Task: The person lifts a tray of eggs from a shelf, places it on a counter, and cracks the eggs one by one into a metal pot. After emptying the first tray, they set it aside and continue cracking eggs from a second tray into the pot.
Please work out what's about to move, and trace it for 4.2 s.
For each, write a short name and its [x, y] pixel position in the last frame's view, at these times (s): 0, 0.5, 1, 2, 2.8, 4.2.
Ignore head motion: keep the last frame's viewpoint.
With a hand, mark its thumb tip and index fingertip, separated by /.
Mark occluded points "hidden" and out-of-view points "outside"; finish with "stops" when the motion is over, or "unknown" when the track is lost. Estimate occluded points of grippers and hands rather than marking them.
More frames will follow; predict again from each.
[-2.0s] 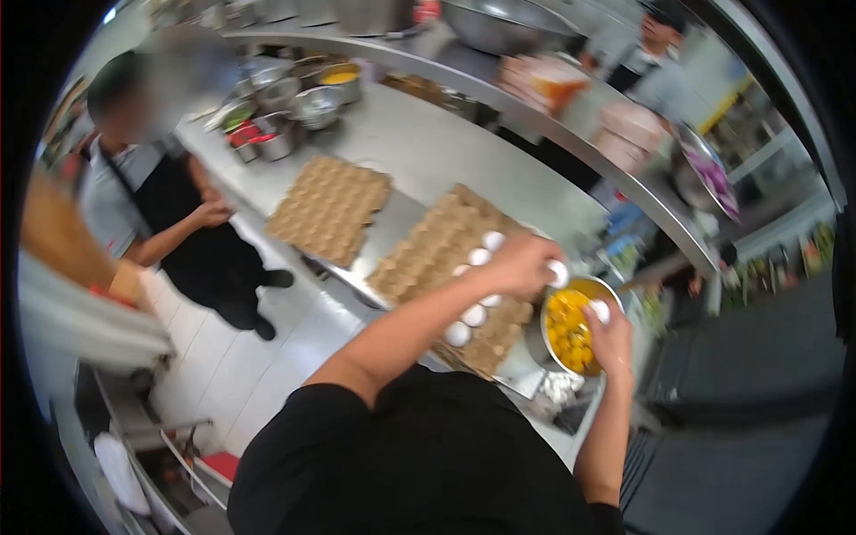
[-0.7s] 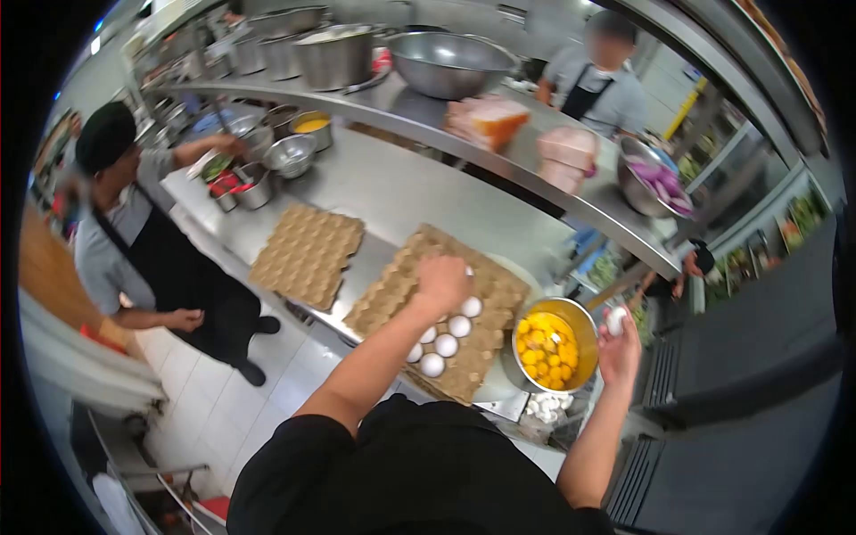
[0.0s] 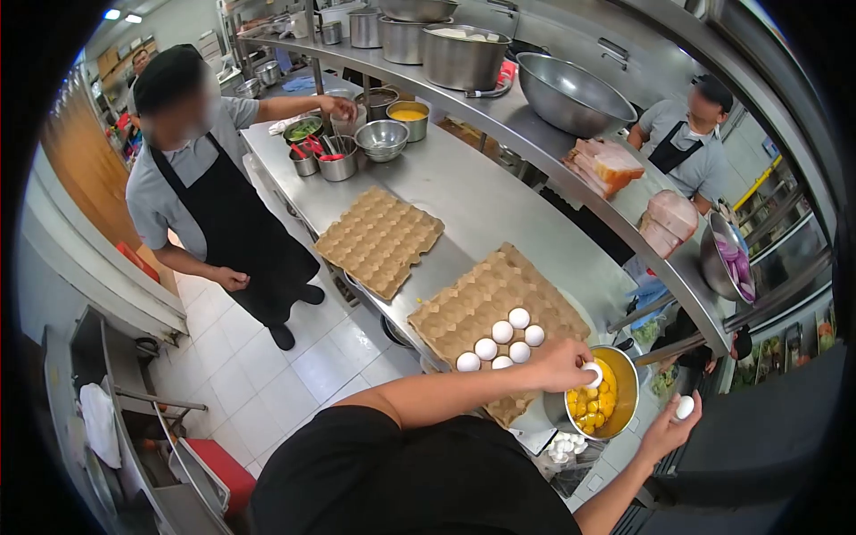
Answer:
white egg: [591, 374] [676, 378] [661, 383] hidden hidden hidden
white egg: [519, 317] [519, 317] [519, 317] [587, 374] [652, 391] hidden
white egg: [534, 336] [534, 336] [534, 336] [534, 336] [550, 334] [648, 367]
left hand: [590, 376]/[586, 364] [588, 375]/[591, 344] [487, 305]/[485, 283] [580, 373]/[594, 346] [550, 341]/[549, 327] [528, 367]/[524, 349]
right hand: [665, 396]/[688, 387] [683, 376]/[685, 360] [663, 378]/[667, 366] [593, 400]/[620, 367] [652, 385]/[652, 372] [672, 361]/[673, 356]

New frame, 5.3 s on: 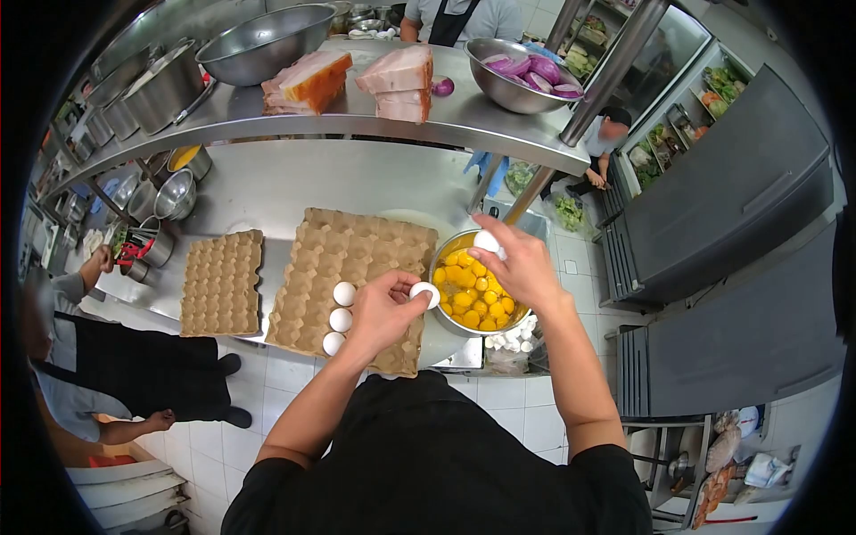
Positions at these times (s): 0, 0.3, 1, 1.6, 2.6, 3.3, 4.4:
white egg: [488, 243] [558, 256] hidden hidden hidden hidden hidden
white egg: [424, 296] [438, 301] [524, 222] [481, 252] hidden hidden hidden
white egg: [345, 293] [345, 293] [347, 292] [378, 282] [553, 217] [484, 259] hidden
white egg: [367, 326] [367, 326] [367, 326] [367, 326] [373, 327] [386, 310] [457, 306]
left hand: [426, 296]/[417, 285] [439, 298]/[432, 286] [353, 298]/[335, 285] [384, 288]/[371, 275] [372, 332]/[383, 312] [379, 319]/[385, 298] [444, 307]/[443, 284]
right hand: [477, 250]/[486, 219] [555, 257]/[571, 229] [538, 209]/[537, 197] [471, 256]/[481, 245] [549, 213]/[555, 201] [469, 262]/[476, 254] [456, 312]/[451, 273]

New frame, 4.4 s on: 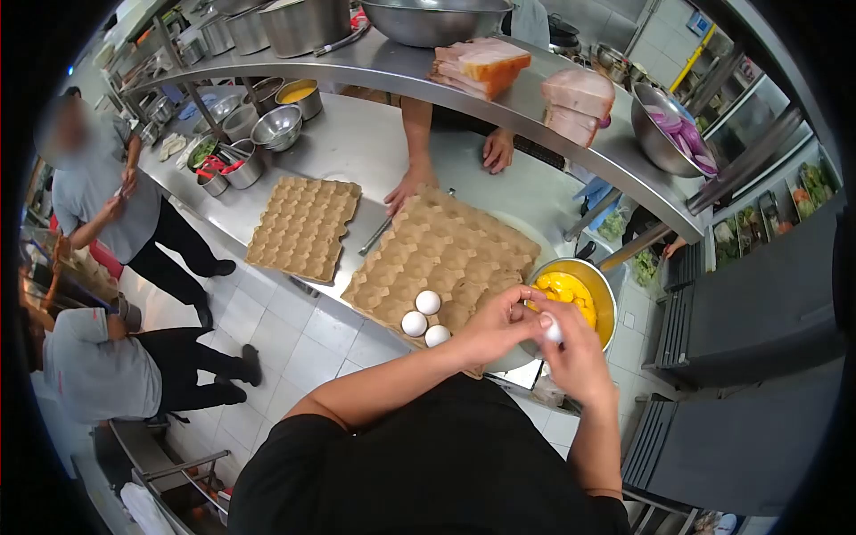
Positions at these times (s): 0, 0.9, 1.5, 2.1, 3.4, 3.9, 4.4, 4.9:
white egg: [551, 328] [600, 287] [569, 283] hidden hidden hidden hidden hidden
white egg: [437, 336] [448, 335] [512, 338] [541, 343] [570, 286] [582, 300] hidden hidden
white egg: [428, 302] [428, 302] [428, 302] [428, 302] [491, 317] [495, 323] [491, 318] [476, 316]
left hand: [544, 325]/[547, 303] [441, 346]/[453, 325] [511, 349]/[510, 325] [543, 345]/[539, 314] [494, 320]/[485, 305] [497, 327]/[490, 311] [492, 324]/[485, 308] [479, 321]/[470, 306]
right hand: [551, 333]/[561, 295] [584, 284]/[587, 277] [554, 284]/[575, 271] [566, 345]/[588, 308] [558, 287]/[570, 282] [574, 302]/[587, 290] [594, 310]/[596, 299] [588, 305]/[581, 302]

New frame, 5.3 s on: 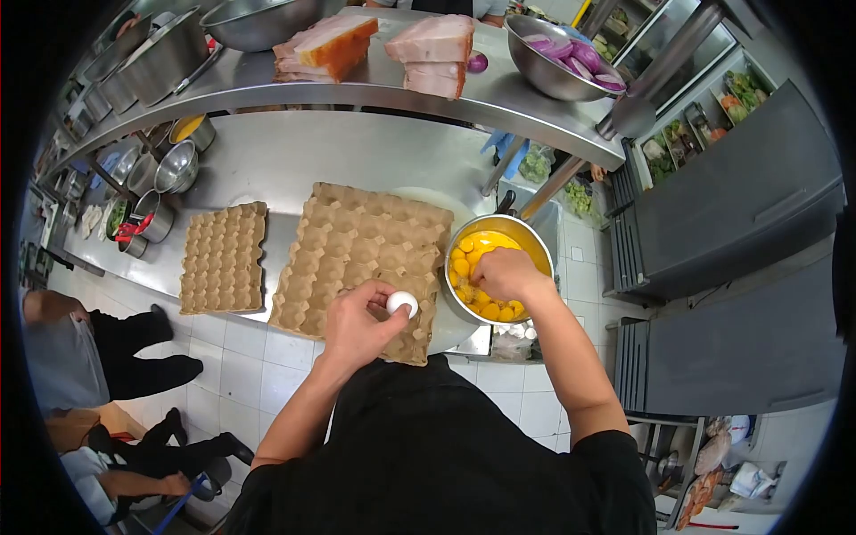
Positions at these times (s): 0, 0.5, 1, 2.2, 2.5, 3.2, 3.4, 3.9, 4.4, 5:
white egg: [401, 305] [400, 304] hidden [410, 298] [441, 300] [575, 208] [552, 206] [503, 246] [590, 255] hidden
white egg: [338, 328] [338, 328] [338, 328] [338, 328] [338, 328] [347, 332] [349, 332] [348, 318] [436, 298] [576, 206]
right hand: [492, 279]/[481, 276] [501, 280]/[491, 275] [495, 292]/[486, 291] [621, 222]/[620, 222] [550, 327]/[554, 312] [580, 200]/[577, 189] [557, 200]/[554, 188] [492, 248]/[501, 238] [579, 252]/[603, 228] [576, 201]/[577, 188]

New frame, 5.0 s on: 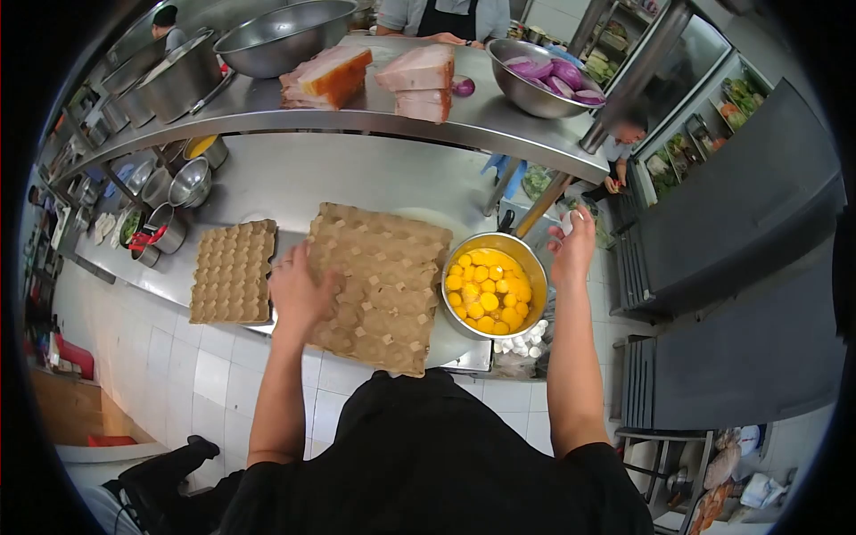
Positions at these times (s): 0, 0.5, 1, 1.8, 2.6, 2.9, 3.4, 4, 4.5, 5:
cardboard egg tray: [374, 285] [343, 261] [220, 279] [226, 278] stops
white egg: [570, 221] [560, 245] [521, 263] [493, 261] hidden hidden hidden hidden hidden hidden
white egg: hidden [407, 347] [407, 347] [413, 345] [418, 316] [510, 262] [558, 240] [488, 269] hidden hidden
white egg: hidden hidden [417, 322] [417, 322] hidden hidden [421, 324] [428, 314] [481, 303] [549, 225]
left hand: [328, 267]/[304, 241] [262, 265]/[261, 274] [220, 313]/[229, 325] [401, 360]/[416, 345] [414, 323]/[410, 286] [450, 314]/[439, 275] [412, 334]/[424, 315] [425, 329]/[421, 303] [474, 315]/[467, 280] [410, 316]/[413, 296]
right hand: [568, 216]/[570, 204] [557, 242]/[561, 226] [514, 263]/[517, 243] [478, 269]/[491, 256] [530, 296]/[551, 255] [498, 271]/[507, 241] [566, 232]/[561, 222] [476, 273]/[488, 250] [500, 310]/[506, 259] [554, 204]/[551, 195]

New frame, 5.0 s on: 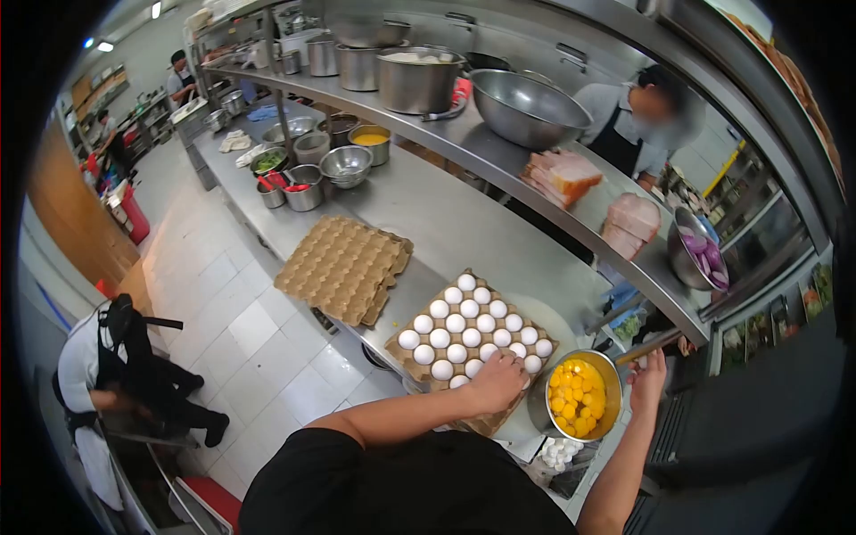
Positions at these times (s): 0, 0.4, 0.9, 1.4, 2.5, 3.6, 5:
white egg: [641, 364] [627, 385] [591, 377] hidden hidden hidden hidden
white egg: [522, 380] [523, 381] [547, 367] [559, 390] [597, 382] [630, 378] hidden
white egg: [532, 364] [532, 364] hidden hidden [538, 353] [558, 363] [610, 382]
left hand: [508, 389]/[518, 375] [519, 389]/[532, 375] [548, 377]/[552, 357] [562, 392]/[567, 369] [539, 364]/[546, 348] [562, 371]/[563, 355] [545, 351]/[556, 338]
right hand: [653, 349]/[653, 340] [615, 383]/[620, 375] [582, 380]/[596, 373] [640, 408]/[664, 391] [590, 380]/[598, 374] [627, 375]/[643, 360] [605, 375]/[609, 370]

